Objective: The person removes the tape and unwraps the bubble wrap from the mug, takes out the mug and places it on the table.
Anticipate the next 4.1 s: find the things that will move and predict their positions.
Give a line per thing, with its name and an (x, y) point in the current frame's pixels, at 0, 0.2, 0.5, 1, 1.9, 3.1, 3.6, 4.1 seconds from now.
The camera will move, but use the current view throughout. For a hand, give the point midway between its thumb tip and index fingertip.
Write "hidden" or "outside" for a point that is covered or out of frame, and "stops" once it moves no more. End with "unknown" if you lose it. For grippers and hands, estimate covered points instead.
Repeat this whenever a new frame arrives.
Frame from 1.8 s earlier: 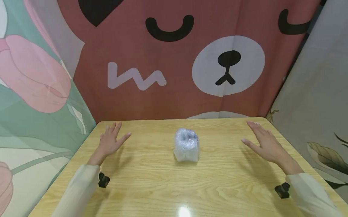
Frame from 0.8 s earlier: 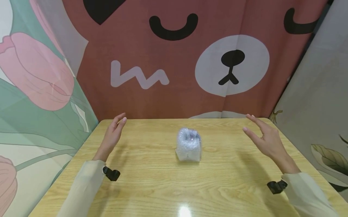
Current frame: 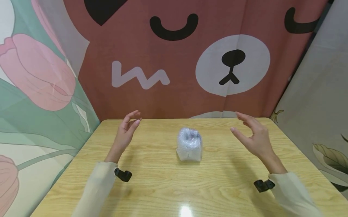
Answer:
left hand: (140, 116) (142, 116) (150, 119) (156, 123) (166, 128) (176, 133) (178, 135) (182, 135)
right hand: (236, 122) (234, 124) (230, 125) (226, 129) (214, 134) (203, 142) (201, 142) (198, 142)

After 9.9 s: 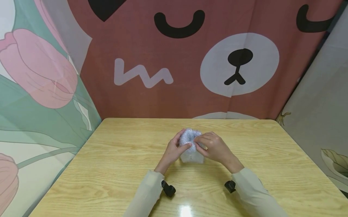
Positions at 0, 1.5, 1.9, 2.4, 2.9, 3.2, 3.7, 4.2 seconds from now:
strip of clear tape: (195, 141) (195, 138) (195, 137) (196, 136) (196, 134) (196, 133) (198, 131) (200, 129)
right hand: (196, 144) (196, 139) (196, 138) (197, 137) (198, 134) (198, 134) (200, 131) (203, 128)

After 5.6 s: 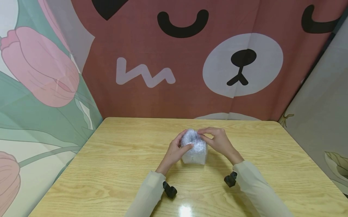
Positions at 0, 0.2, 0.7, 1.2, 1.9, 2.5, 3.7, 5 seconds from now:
right hand: (200, 135) (200, 135) (201, 131) (203, 127) (203, 129) (207, 130) (206, 139) (203, 145)

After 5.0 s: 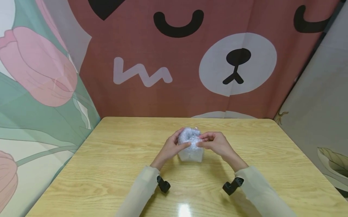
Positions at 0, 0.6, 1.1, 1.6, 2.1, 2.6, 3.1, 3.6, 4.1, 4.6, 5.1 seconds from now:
clear bubble wrap: (191, 145) (191, 145) (191, 145) (191, 145) (190, 145) (190, 146) (191, 149) (191, 153) (191, 157) stops
right hand: (199, 142) (200, 142) (200, 143) (201, 144) (198, 148) (199, 156) (199, 170) (200, 181) (201, 187) (202, 191) (198, 193)

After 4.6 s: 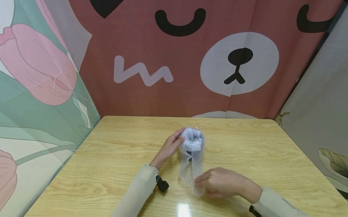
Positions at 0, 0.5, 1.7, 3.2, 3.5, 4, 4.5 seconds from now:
left hand: (186, 133) (185, 132) (187, 131) (190, 137) (190, 138) (191, 139) (190, 141)
right hand: (202, 192) (199, 194) (199, 171) (206, 137) (205, 138) stops

